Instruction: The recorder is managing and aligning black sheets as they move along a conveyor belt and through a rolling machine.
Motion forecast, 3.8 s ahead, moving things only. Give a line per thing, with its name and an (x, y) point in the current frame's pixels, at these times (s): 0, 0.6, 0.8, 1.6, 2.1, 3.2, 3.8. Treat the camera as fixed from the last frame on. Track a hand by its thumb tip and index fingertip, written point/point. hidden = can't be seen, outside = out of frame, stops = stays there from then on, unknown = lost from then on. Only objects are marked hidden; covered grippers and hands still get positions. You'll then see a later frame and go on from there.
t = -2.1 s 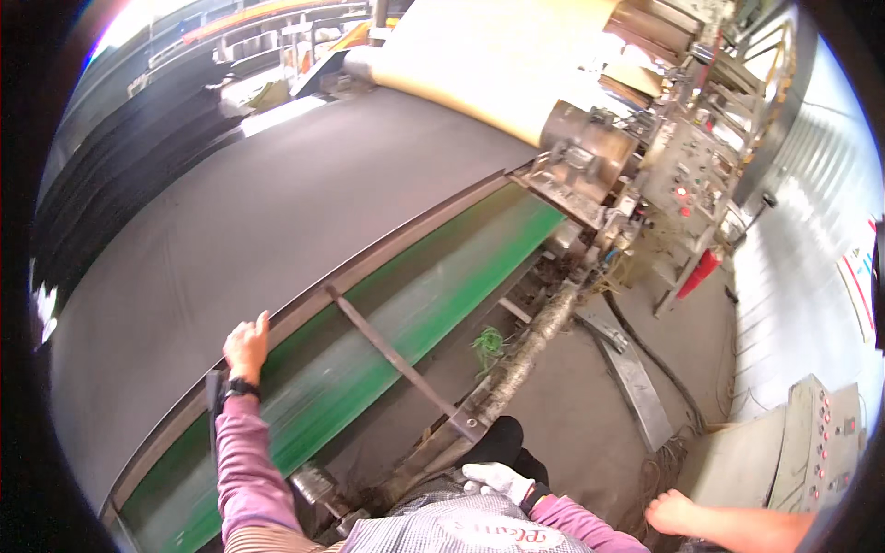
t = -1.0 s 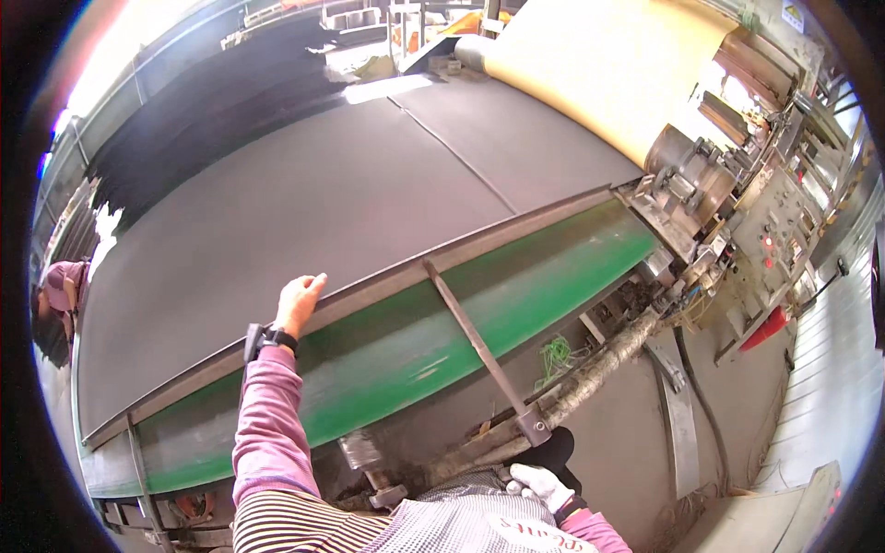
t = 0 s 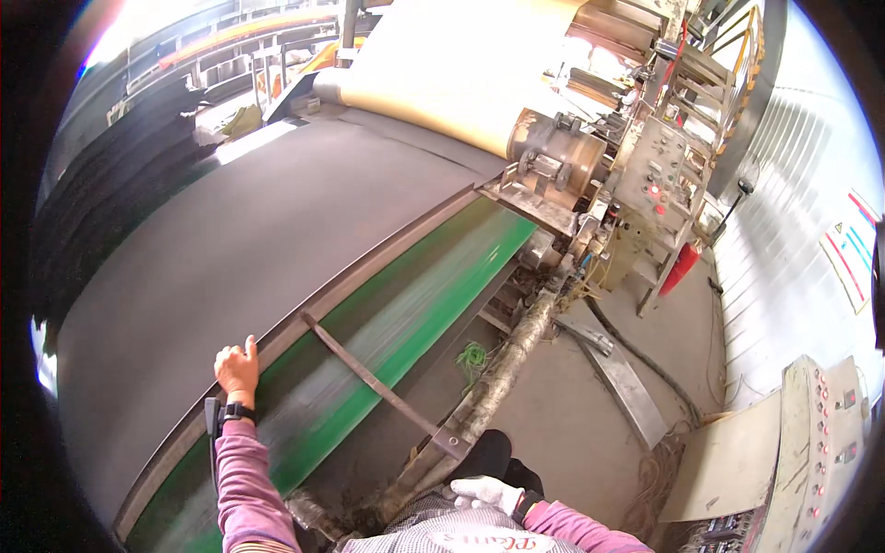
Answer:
black sheet: (249, 249) (261, 235) (268, 221) (292, 215) (315, 211) (383, 166) (383, 166)
black sheet: hidden hidden (67, 397) (67, 397) (67, 397) (188, 295) (225, 257)
left hand: (251, 339)/(240, 356) (209, 380)/(206, 359) (195, 376)/(189, 378) (180, 405)/(181, 384) (287, 317)/(271, 339) (208, 380)/(202, 393) (189, 395)/(186, 399)

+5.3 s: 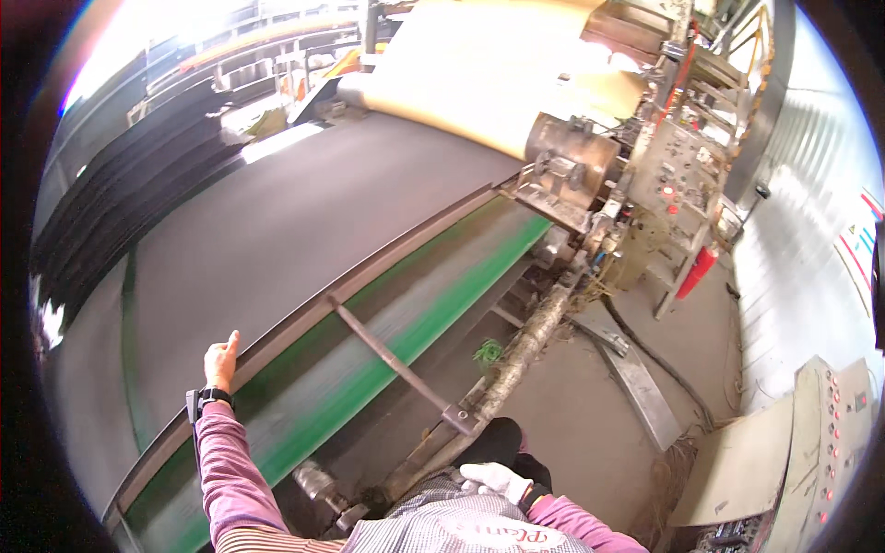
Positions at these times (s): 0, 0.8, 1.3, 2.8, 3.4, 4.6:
black sheet: (297, 221) (334, 206) (368, 184) (368, 184) hidden hidden
black sheet: (90, 373) (90, 373) (170, 310) (263, 244) (274, 234) (306, 223)
left hand: (233, 333)/(232, 354) (309, 294)/(303, 299) (195, 376)/(190, 390) (297, 303)/(280, 322) (222, 355)/(219, 380) (290, 297)/(281, 303)
right hand: (465, 470)/(461, 479) (473, 468)/(472, 480) (473, 469)/(469, 479) (465, 470)/(459, 475) (470, 470)/(467, 480) (477, 467)/(480, 476)

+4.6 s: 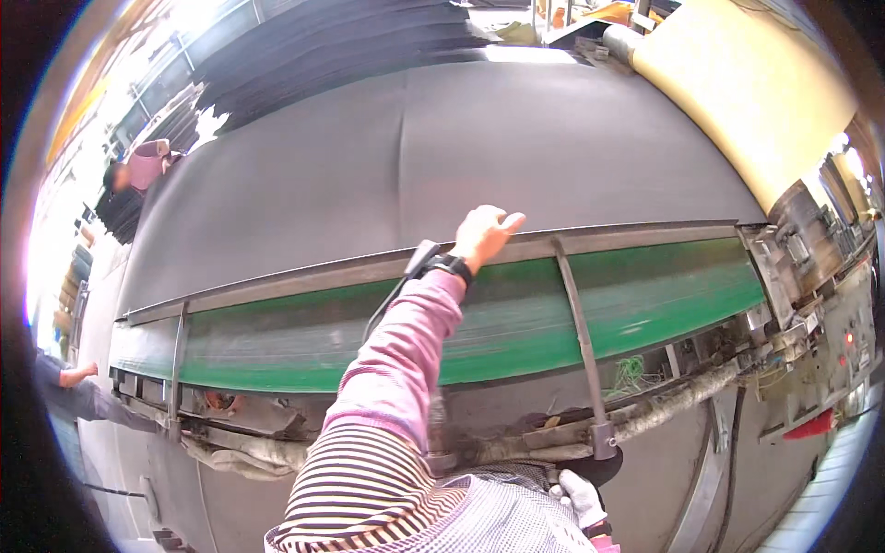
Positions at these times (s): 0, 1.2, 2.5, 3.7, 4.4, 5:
black sheet: (567, 152) (682, 154) hidden hidden hidden hidden
black sheet: (277, 187) (424, 157) (581, 149) (562, 150) (628, 137) (687, 136)
black sheet: hidden hidden hidden hidden (357, 147) (470, 133)
left hand: (514, 216)/(498, 214) (332, 237)/(323, 248) (635, 214)/(620, 219) (434, 230)/(437, 215) (596, 221)/(587, 213) (497, 245)/(477, 243)
right hand: (564, 475)/(559, 483) (557, 474)/(545, 478) (550, 471)/(537, 475) (630, 512)/(616, 510) (694, 446)/(684, 445) (675, 237)/(667, 226)

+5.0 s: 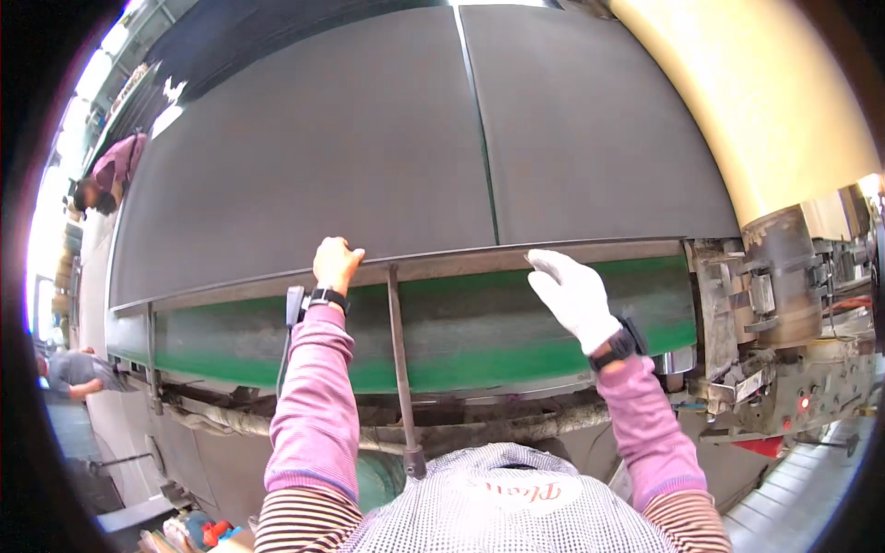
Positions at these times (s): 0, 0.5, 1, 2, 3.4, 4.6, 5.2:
black sheet: (311, 152) (442, 108) (515, 132) (437, 124) (566, 123) stops
black sheet: hidden hidden hidden (139, 175) (287, 153) (472, 96) (554, 114)
left hand: (362, 253)/(344, 250) (319, 257)/(310, 262) (418, 261)/(417, 255) (414, 251)/(398, 261) (306, 242)/(288, 245) (356, 256)/(344, 240) (441, 243)/(434, 234)
right hand: (539, 277)/(539, 256) (598, 231)/(600, 212) (599, 330)/(589, 319) (603, 441)/(604, 440) (600, 391)/(600, 385) (596, 224)/(600, 215) (656, 223)/(655, 210)

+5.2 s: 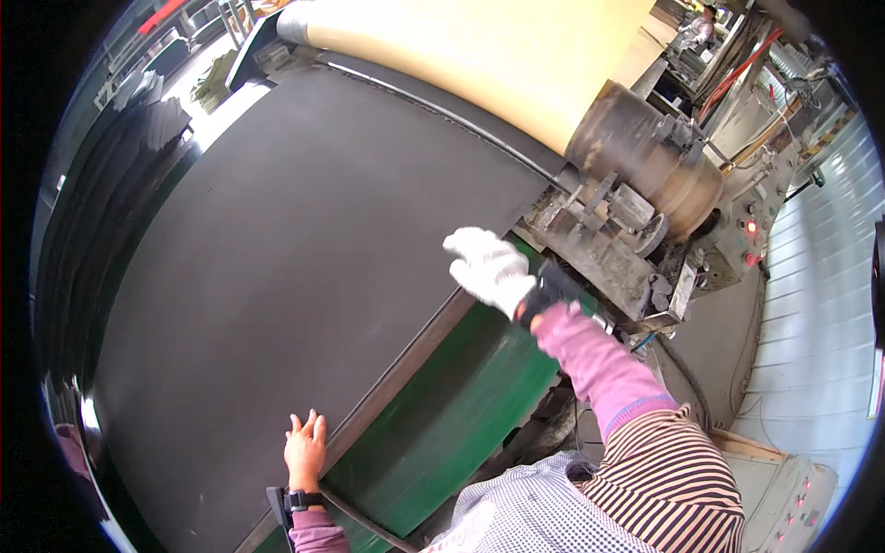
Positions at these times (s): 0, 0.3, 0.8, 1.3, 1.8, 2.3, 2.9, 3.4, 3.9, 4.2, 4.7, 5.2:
black sheet: (290, 263) (298, 259) (281, 307) (298, 291) (239, 326) (292, 273) (292, 273) (292, 273) (292, 273) hidden hidden hidden
black sheet: hidden (132, 516) (132, 516) (132, 516) (132, 516) (176, 467) (162, 439) (207, 353) (268, 295) (270, 298) (248, 337) (189, 435)
left hand: (321, 423)/(312, 413) (334, 399)/(328, 384) (304, 449)/(293, 450) (286, 466)/(279, 472) (344, 405)/(322, 399) (265, 480)/(248, 488) (289, 454)/(284, 460) (252, 495)/(255, 499) (307, 453)/(308, 443) (350, 398)/(343, 385) (295, 462)/(288, 452) (331, 420)/(316, 420)
right hand: (462, 259)/(454, 244) (454, 444)/(442, 433) (515, 474)/(509, 467) (522, 475)/(516, 467) (514, 457)/(511, 453) (464, 447)/(456, 440) (358, 376)/(353, 356) (446, 276)/(433, 251) (490, 384)/(484, 370) (505, 460)/(498, 451) (520, 468)/(514, 453) (519, 453)/(512, 444)

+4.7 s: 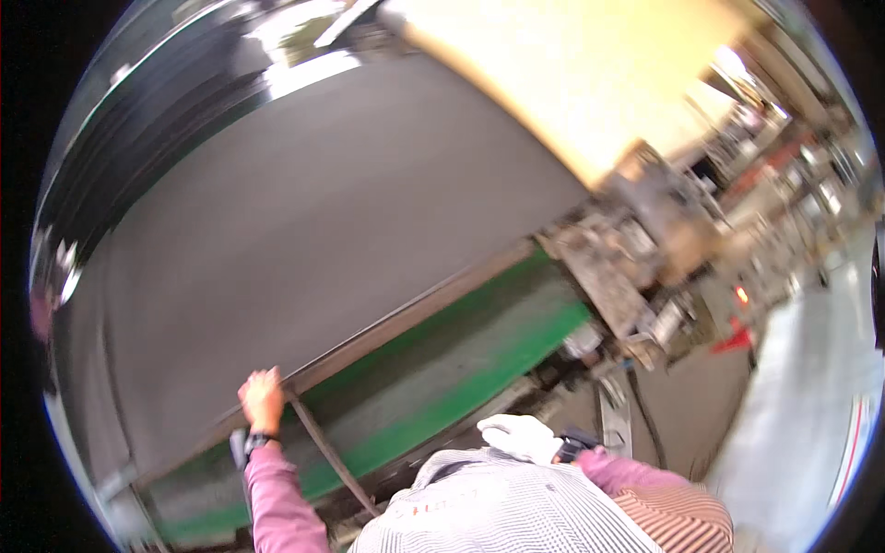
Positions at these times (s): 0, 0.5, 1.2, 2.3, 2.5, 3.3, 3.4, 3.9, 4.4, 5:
black sheet: (318, 221) (226, 270) (255, 258) (325, 180) (325, 180) (325, 180) hidden hidden hidden hidden
black sheet: (83, 373) (83, 373) (83, 373) (174, 306) (165, 331) (345, 211) (351, 207) (301, 233) (231, 278) (191, 311)
left hand: (278, 380)/(274, 370) (331, 347)/(316, 344) (327, 346)/(309, 333) (262, 358)/(254, 356) (233, 390)/(232, 400) (369, 342)/(360, 333) (388, 331)/(374, 314) (264, 396)/(265, 403) (342, 358)/(331, 346) (337, 346)/(321, 337)
right hand: (490, 436)/(487, 425) (492, 423)/(487, 417) (493, 427)/(486, 422) (401, 291)/(393, 269) (449, 261)/(439, 245) (508, 392)/(502, 380) (491, 411)/(483, 399) (491, 424)/(485, 417) (476, 429)/(469, 424) (465, 406)/(455, 400)

